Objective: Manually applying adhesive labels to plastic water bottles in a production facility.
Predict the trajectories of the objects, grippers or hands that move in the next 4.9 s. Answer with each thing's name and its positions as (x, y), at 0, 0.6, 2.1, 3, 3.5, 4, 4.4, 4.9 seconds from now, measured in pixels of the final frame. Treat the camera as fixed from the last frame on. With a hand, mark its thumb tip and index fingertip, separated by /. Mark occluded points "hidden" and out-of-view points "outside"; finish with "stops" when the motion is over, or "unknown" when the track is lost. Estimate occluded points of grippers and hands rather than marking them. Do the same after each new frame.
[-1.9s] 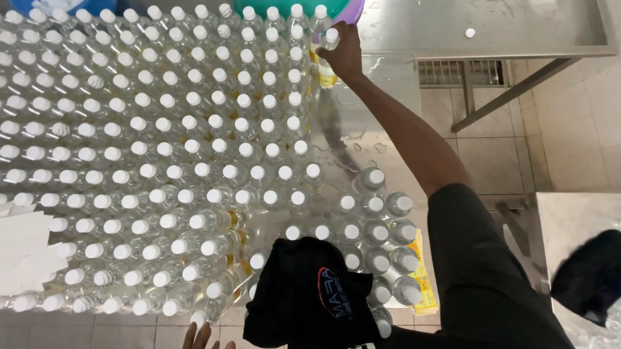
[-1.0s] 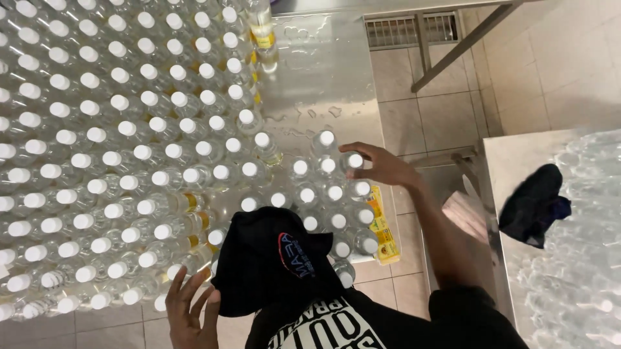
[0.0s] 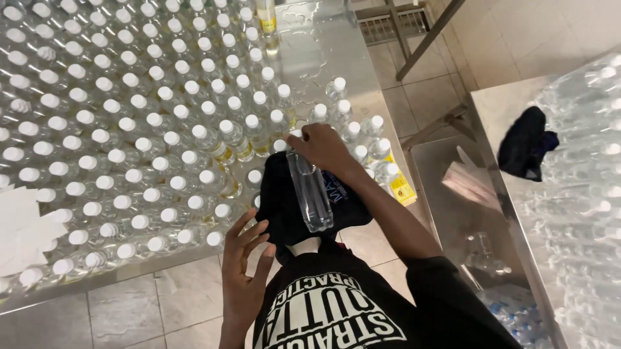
clear water bottle with white cap: (310, 186) (300, 177) stops
yellow adhesive label: hidden (408, 173) (385, 153) (361, 174) (353, 196) (301, 171) (326, 192) (310, 182)
left hand: (270, 247)/(265, 223) (285, 232)/(284, 209) (356, 201)/(360, 181) (345, 176)/(339, 158) (344, 192)/(341, 180) (275, 168)/(267, 155) (316, 181)/(306, 162) (306, 197)/(311, 174)
right hand: (288, 135)/(316, 145) (433, 170)/(419, 159) (390, 167)/(392, 158) (351, 183)/(369, 161) (353, 189)/(360, 174) (388, 184)/(394, 172) (341, 181)/(347, 163) (315, 190)/(322, 173)

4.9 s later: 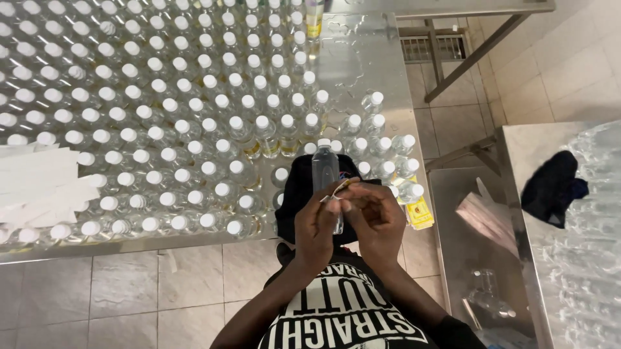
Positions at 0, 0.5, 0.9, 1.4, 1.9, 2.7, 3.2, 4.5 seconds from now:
clear water bottle with white cap: (326, 180) (326, 180) (326, 180) (326, 180) (326, 180) (326, 180) (326, 180) (300, 179)
yellow adhesive label: (340, 192) (321, 171) (358, 161) (287, 214) (317, 207) (325, 213) (324, 214) (332, 192)
white backing paper strip: hidden (170, 169) outside hidden hidden hidden hidden hidden
left hand: (334, 206)/(341, 184) (101, 179)/(118, 164) outside (245, 211)/(275, 195) (305, 200)/(305, 191) (313, 206)/(305, 199) (313, 210)/(306, 200) (304, 166)/(286, 150)
right hand: (345, 201)/(354, 186) (376, 179)/(377, 157) (375, 175)/(377, 163) (320, 246)/(308, 257) (383, 221)/(379, 210) (345, 205)/(350, 207) (342, 208)/(346, 207) (317, 229)/(354, 194)

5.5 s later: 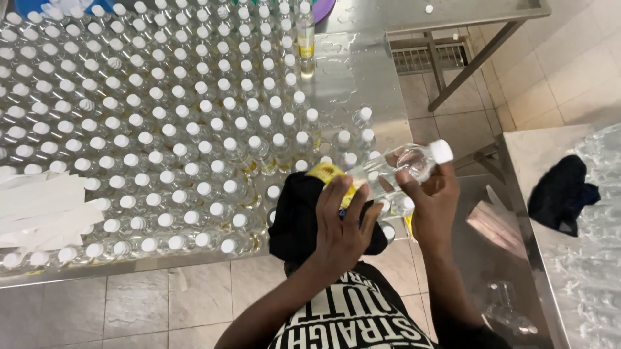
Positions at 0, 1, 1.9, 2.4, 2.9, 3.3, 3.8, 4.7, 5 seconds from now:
clear water bottle with white cap: (383, 174) (341, 42) (309, 51) stops
clear water bottle with white cap: (361, 119) (361, 119) (361, 119) (407, 96) (333, 205) (317, 213) (320, 203) stops
yellow adhesive label: (333, 183) (339, 59) (309, 64) stops
yellow adhesive label: hidden hidden hidden hidden hidden (416, 219) (416, 219) (418, 194) (424, 204)
left hand: (386, 202)/(364, 177) (310, 242)/(290, 223) (306, 248)/(293, 236) (326, 230)/(321, 215) (291, 261)/(293, 241) (270, 277)/(274, 253) (234, 238)/(221, 218) (347, 238)/(345, 220) (388, 206)/(379, 176)
right hand: (395, 176)/(418, 148) (333, 43)/(349, 17) (370, 122)/(350, 107) (397, 112)/(416, 86) (319, 195)/(340, 173) (315, 206)/(344, 178) (455, 255)/(459, 238) (426, 212)/(431, 200) (445, 221)/(460, 202)

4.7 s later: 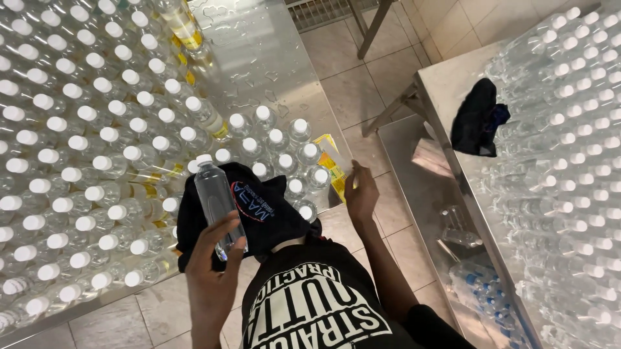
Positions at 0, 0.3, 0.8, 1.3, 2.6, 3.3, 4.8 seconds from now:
yellow adhesive label: (336, 160) (324, 180) (267, 213) (254, 239) (237, 244) (182, 285) (216, 241)
left hand: (243, 242)/(240, 221) (281, 195)/(266, 163) (256, 212)/(248, 197) (245, 229)/(238, 220) (221, 227)/(200, 208) (172, 263)/(189, 241) outside
right hand: (350, 175)/(353, 162) (353, 189)/(364, 165) (263, 222)/(270, 207) (254, 234)/(263, 210) (264, 210)/(270, 194) (212, 257)/(218, 242) (281, 217)/(288, 211)

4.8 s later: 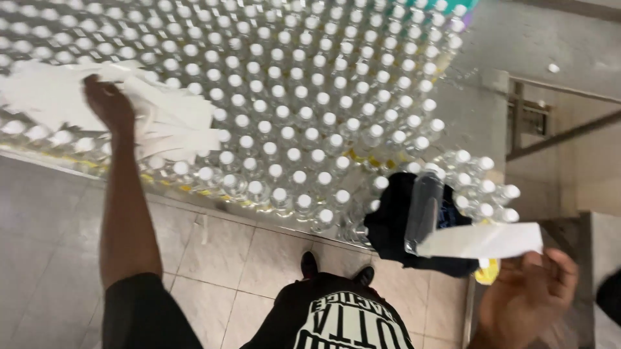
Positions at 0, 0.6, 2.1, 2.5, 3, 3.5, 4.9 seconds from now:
clear water bottle with white cap: (424, 210) (424, 210) (424, 210) (424, 210) (428, 211) (454, 209) (511, 239)
yellow adhesive label: (480, 240) (465, 214) (419, 233) (416, 235) (410, 230) (430, 237) (433, 208)
left hand: (107, 87)/(101, 75) (458, 251)/(459, 211) (414, 237)/(398, 214) (409, 237)/(392, 214) (409, 233)/(402, 220) (398, 218)/(390, 208) (527, 256)/(517, 187)
right hand: (535, 258)/(552, 258) (490, 233)/(500, 223) (452, 239)/(468, 234) (448, 240)/(467, 231) (435, 242)/(465, 227) (447, 264)/(487, 229) (481, 257)/(558, 214)

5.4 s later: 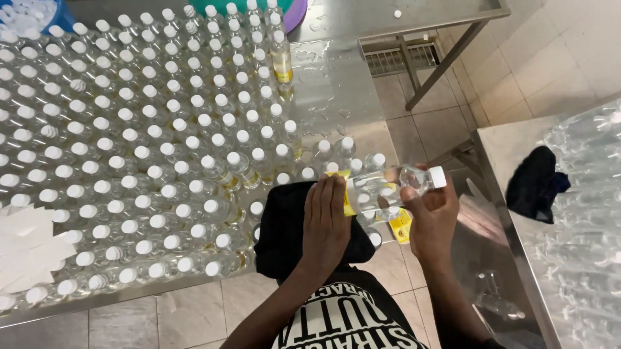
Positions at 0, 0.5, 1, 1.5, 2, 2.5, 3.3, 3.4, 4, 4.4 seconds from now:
clear water bottle with white cap: (380, 189) (366, 101) (289, 76) stops
clear water bottle with white cap: (344, 148) (344, 148) (344, 148) (344, 148) (350, 129) (329, 190) (303, 218) stops
yellow adhesive label: (343, 193) (345, 135) (289, 89) stops
yellow adhesive label: hidden hidden hidden hidden hidden (402, 230) (402, 230) (402, 230) (405, 201) (441, 202)
left hand: (350, 200)/(343, 180) (336, 195)/(304, 168) (274, 262)/(242, 249) (264, 251)/(242, 236) (267, 258)/(252, 235) (253, 292)/(249, 265) (250, 294)/(250, 264) (250, 270)/(239, 249) (322, 261)/(319, 241) (353, 250)/(349, 225)
right hand: (406, 191)/(419, 169) (380, 93)/(380, 64) (279, 76)/(288, 54) (344, 150)/(323, 131) (355, 118)/(353, 110) (325, 136)/(334, 149) (453, 224)/(434, 201) (436, 210)/(451, 194) (390, 220)/(391, 221) (425, 218)/(431, 213)

